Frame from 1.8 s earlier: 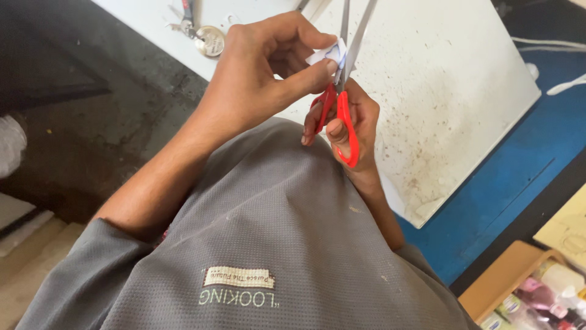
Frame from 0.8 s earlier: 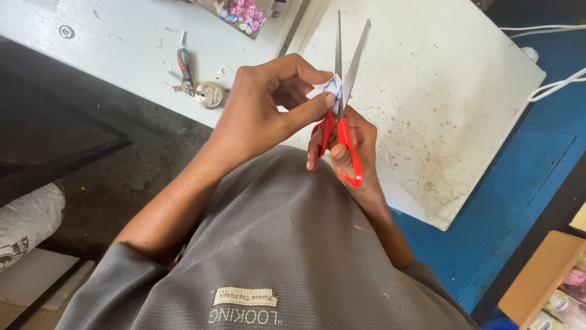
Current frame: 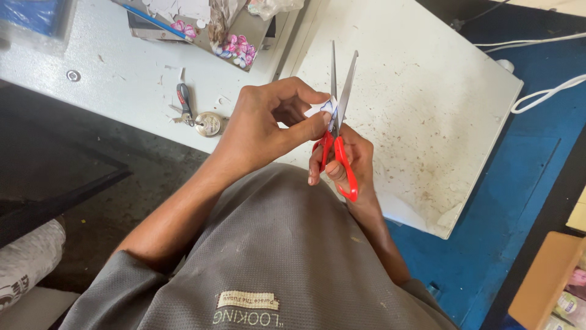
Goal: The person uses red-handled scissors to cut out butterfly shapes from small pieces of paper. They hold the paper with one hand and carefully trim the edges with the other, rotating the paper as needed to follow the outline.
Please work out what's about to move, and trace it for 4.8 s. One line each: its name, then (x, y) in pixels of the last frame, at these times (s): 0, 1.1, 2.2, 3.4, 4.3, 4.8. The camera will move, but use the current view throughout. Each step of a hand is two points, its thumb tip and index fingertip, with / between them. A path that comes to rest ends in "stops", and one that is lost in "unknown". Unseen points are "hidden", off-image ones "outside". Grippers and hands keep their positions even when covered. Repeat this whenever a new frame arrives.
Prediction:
red-handled scissors: (334, 133) (324, 134) (321, 141) stops
small paper with blue butterfly print: (325, 108) (318, 86) (315, 97) (322, 101) stops
left hand: (324, 118)/(322, 104) (312, 99)/(310, 80) (305, 101)/(309, 88) (306, 106)/(314, 91) (306, 102)/(309, 89) (306, 101)/(309, 88)
right hand: (332, 169)/(315, 134) (318, 169)/(307, 143) (316, 176)/(304, 144) stops

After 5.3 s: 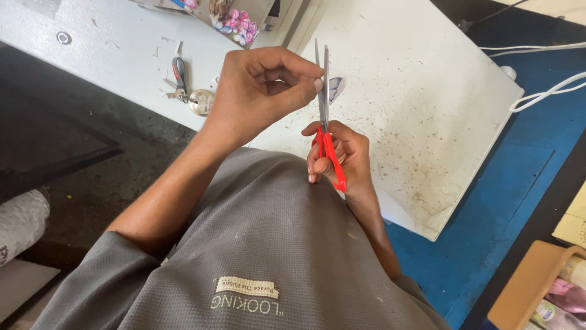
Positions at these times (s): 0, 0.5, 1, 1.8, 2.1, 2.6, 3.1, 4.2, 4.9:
small paper with blue butterfly print: (333, 87) (318, 60) (332, 89) (333, 92) (333, 92) (332, 89) (341, 86) (345, 92) (343, 91)
left hand: (315, 84)/(318, 74) (297, 54)/(299, 42) (315, 78)/(318, 70) (317, 83)/(320, 71) (317, 81)/(321, 71) (320, 91)/(328, 71) (326, 99)/(335, 59) (328, 102)/(332, 90) (327, 100)/(329, 87)
right hand: (317, 167)/(307, 133) (329, 173)/(311, 136) (327, 167)/(312, 133) (331, 169)/(311, 132) (330, 169)/(311, 133) (328, 168)/(312, 132) (332, 166)/(318, 133) (343, 163)/(313, 134) (341, 159)/(312, 131)

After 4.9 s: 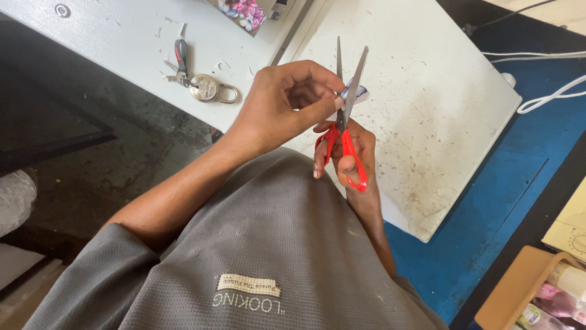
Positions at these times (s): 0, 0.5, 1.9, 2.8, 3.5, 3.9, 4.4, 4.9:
red-handled scissors: (342, 126) (341, 127) (340, 123) (333, 123) (325, 126) (375, 108) (352, 123) (357, 125)
small paper with blue butterfly print: (353, 93) (352, 96) (355, 93) (349, 94) (334, 36) (348, 75) (352, 85) (359, 87)
left hand: (337, 103)/(339, 89) (335, 106)/(336, 93) (340, 100)/(335, 101) (337, 97)/(330, 98) (332, 32)/(329, 36) (344, 71)/(340, 71) (354, 80)/(346, 72) (355, 83)/(356, 72)
right hand: (350, 164)/(319, 132) (346, 162)/(317, 132) (341, 159)/(320, 133) (329, 158)/(311, 131) (309, 159)/(319, 124) (355, 131)/(350, 106) (355, 156)/(326, 128) (359, 160)/(329, 129)

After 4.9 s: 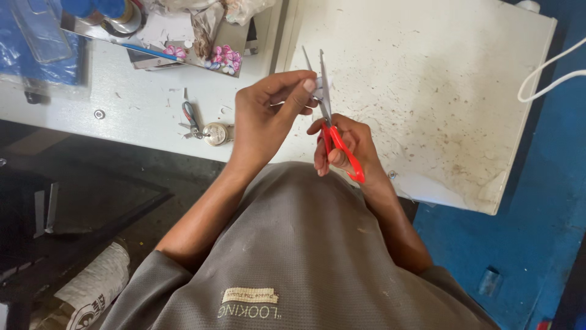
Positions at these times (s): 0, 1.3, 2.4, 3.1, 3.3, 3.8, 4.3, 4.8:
small paper with blue butterfly print: (317, 89) (310, 85) (302, 89) (302, 88) (304, 88) (307, 89) (313, 92) (312, 95)
left hand: (309, 87)/(311, 76) (303, 92)/(298, 76) (304, 97)/(304, 80) (304, 97)/(303, 78) (304, 96)/(300, 73) (307, 98)/(309, 83) (311, 101)/(313, 88) (312, 102)/(313, 90)
right hand: (333, 156)/(312, 134) (322, 156)/(310, 135) (321, 153)/(306, 132) (320, 152)/(307, 132) (320, 152)/(309, 131) (324, 152)/(312, 134) (332, 154)/(313, 131) (331, 154)/(311, 131)

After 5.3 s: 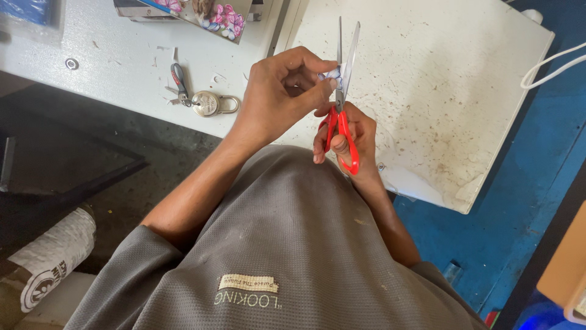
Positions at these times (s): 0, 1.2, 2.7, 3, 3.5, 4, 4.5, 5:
red-handled scissors: (340, 106) (335, 109) (333, 119) (332, 120) (338, 116) (337, 116) (333, 112) (330, 108)
small paper with blue butterfly print: (332, 75) (330, 74) (326, 86) (325, 88) (331, 90) (331, 93) (324, 90) (322, 87)
left hand: (331, 84)/(330, 71) (323, 76)/(316, 51) (318, 84)/(317, 61) (319, 82)/(318, 61) (328, 94)/(329, 82) (324, 98)/(322, 93) (320, 96)/(309, 93) (319, 93)/(310, 89)
right hand: (340, 140)/(319, 115) (333, 144)/(319, 117) (332, 161)/(315, 126) (327, 163)/(314, 126) (341, 158)/(318, 122) (338, 158)/(317, 126) (338, 152)/(316, 124) (328, 146)/(314, 121)

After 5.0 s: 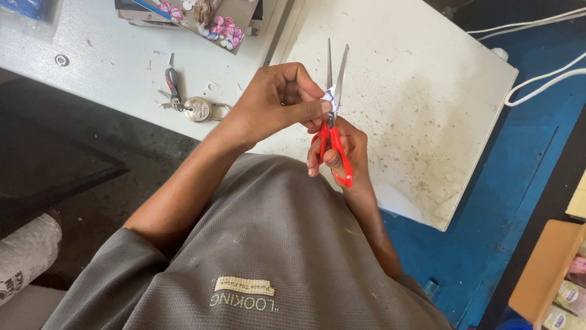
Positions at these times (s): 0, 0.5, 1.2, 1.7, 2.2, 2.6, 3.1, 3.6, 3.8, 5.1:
red-handled scissors: (331, 121) (329, 123) (329, 126) (331, 125) (333, 127) (333, 123) (333, 123) (331, 124) (332, 125) (355, 121)
small paper with blue butterfly print: (328, 100) (324, 101) (324, 107) (327, 108) (331, 112) (333, 108) (332, 109) (325, 110) (322, 105) hidden
left hand: (324, 106)/(316, 101) (320, 107)/(316, 95) (318, 110)/(315, 104) (321, 110)/(318, 105) (322, 115)/(320, 109) (327, 111)/(324, 105) (325, 112)/(322, 106) (319, 112)/(319, 105) (316, 108)/(319, 99) (220, 84)/(207, 71)
right hand: (331, 155)/(313, 132) (327, 159)/(312, 133) (334, 162)/(311, 134) (333, 162)/(312, 133) (335, 160)/(314, 130) (339, 158)/(312, 120) (333, 157)/(317, 132) (331, 159)/(315, 130) (329, 160)/(318, 135) (344, 133)/(335, 122)

